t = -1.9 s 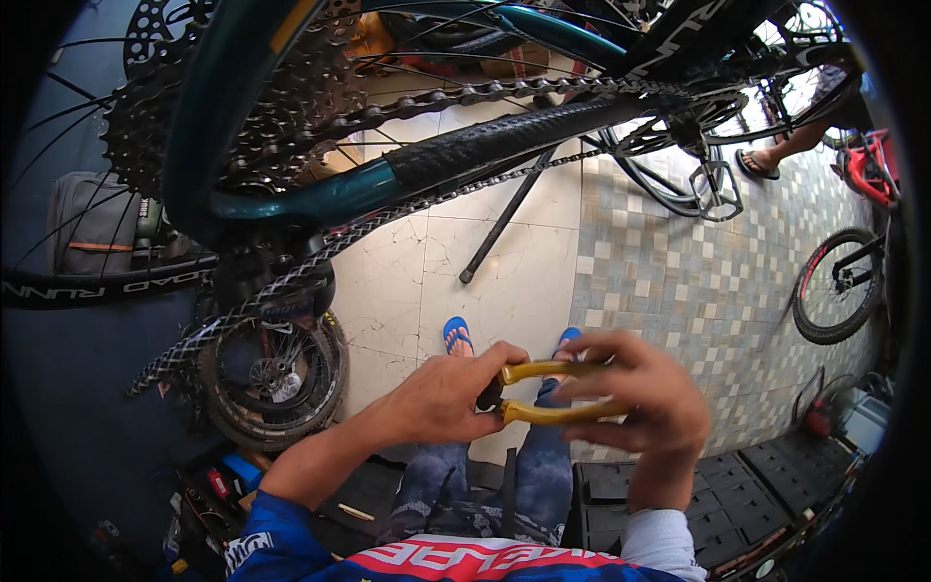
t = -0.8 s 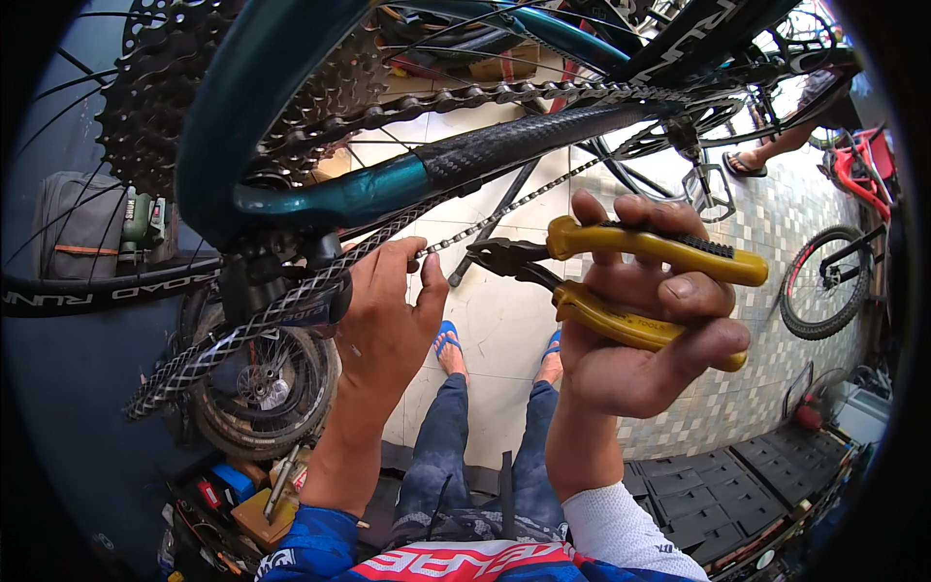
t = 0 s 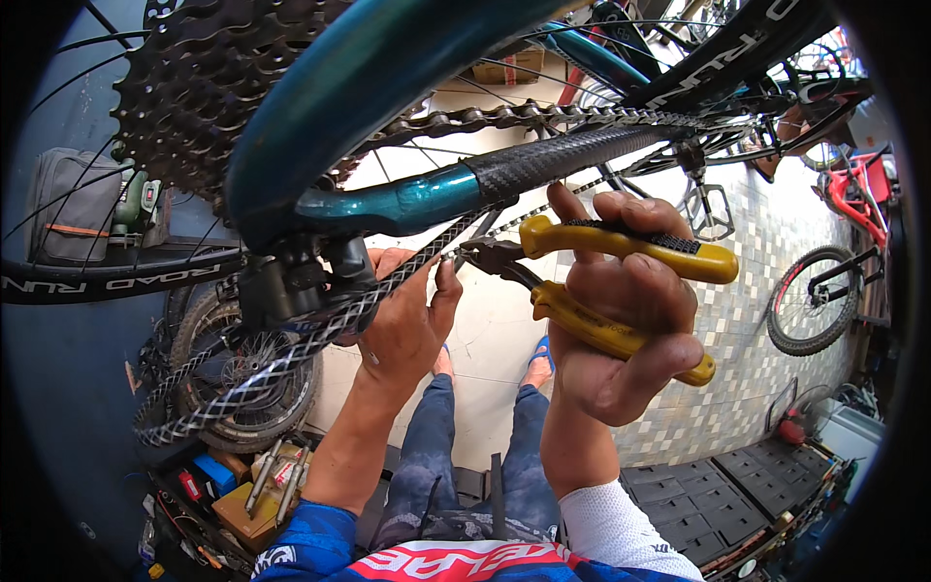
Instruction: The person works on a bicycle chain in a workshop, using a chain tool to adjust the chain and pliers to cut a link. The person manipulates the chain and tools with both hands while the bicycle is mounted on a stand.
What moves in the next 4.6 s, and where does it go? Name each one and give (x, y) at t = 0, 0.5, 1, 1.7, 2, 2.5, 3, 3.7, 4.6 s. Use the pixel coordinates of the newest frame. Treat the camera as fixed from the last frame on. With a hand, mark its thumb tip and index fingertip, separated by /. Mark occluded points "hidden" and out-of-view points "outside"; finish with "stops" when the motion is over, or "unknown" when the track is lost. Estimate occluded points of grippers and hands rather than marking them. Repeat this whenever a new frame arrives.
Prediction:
yellow-handled cutting pliers: (579, 281) (577, 294) (573, 286) (578, 271) (577, 268) (578, 265) (575, 277) (578, 301) (628, 342)
left hand: (444, 266)/(437, 256) (451, 271)/(448, 260) (448, 268)/(445, 257) (445, 260)/(438, 243) (446, 261)/(439, 244) (447, 259)/(440, 245) (452, 255)/(444, 239) (522, 349)/(487, 270) (617, 300)/(640, 238)
right hand: (702, 374)/(627, 261) (693, 413)/(596, 291) (684, 410)/(601, 298) (702, 426)/(646, 315) (712, 398)/(646, 310) (720, 423)/(740, 222) (665, 446)/(672, 264) (679, 449)/(666, 293) (790, 462)/(725, 319)

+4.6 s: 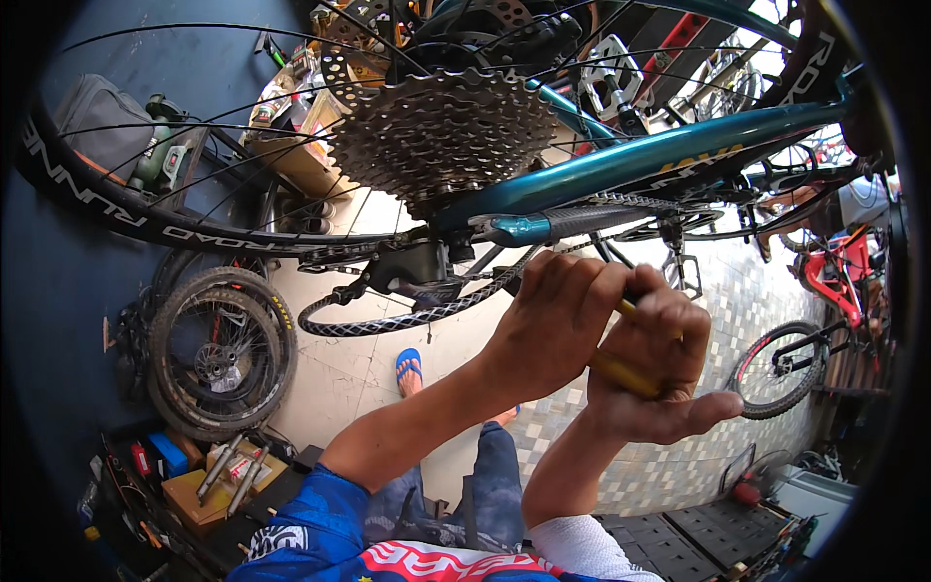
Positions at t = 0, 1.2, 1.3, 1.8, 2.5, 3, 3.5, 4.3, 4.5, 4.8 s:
yellow-handled cutting pliers: (611, 338) (614, 322) (613, 330) (571, 365) (548, 437) (519, 519) outside hidden hidden hidden
bicycle chain: (502, 271) (512, 266) (511, 263) (493, 236) stops
left hand: (602, 317)/(624, 271) (625, 320)/(628, 259) (617, 321)/(629, 253) (593, 370)/(648, 365) (488, 326)/(505, 280) (469, 243)/(475, 213) (534, 504)/(563, 514) outside outside outside
right hand: (735, 431)/(676, 316) (746, 344)/(671, 330) (741, 372)/(668, 343) (722, 419)/(694, 319) (561, 385)/(544, 386) (563, 474)/(551, 470) outside outside outside outside

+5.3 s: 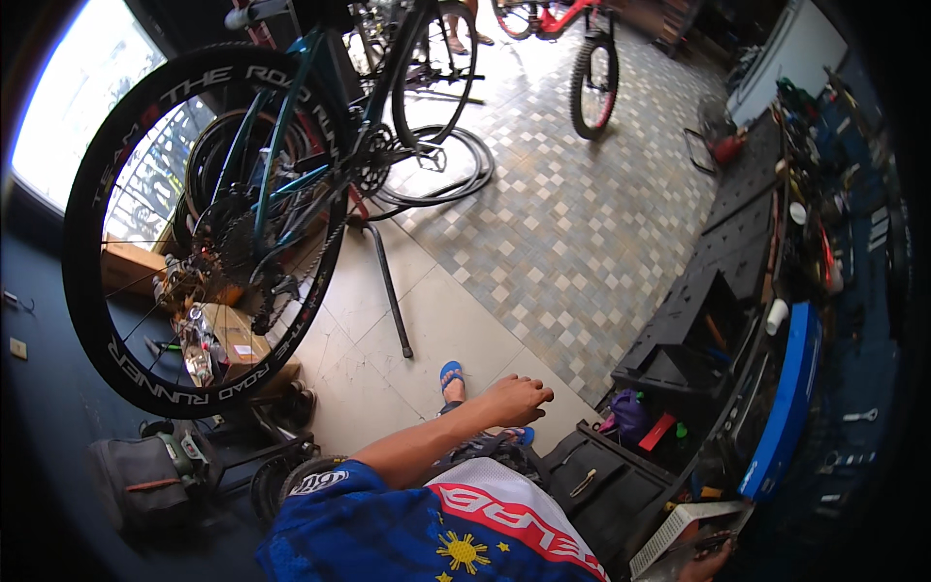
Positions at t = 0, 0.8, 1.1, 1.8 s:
small metal chain tool: (708, 546) (366, 303) (342, 307) hidden
bicycle chain: (313, 276) (313, 276) (313, 276) (333, 253)
left hand: (540, 415)/(547, 400) (361, 305)/(368, 298) (342, 292)/(343, 294) (347, 271)/(341, 269)
right hand: (731, 528)/(727, 523) (371, 309)/(376, 315) (348, 249)/(347, 246) (333, 258)/(326, 259)

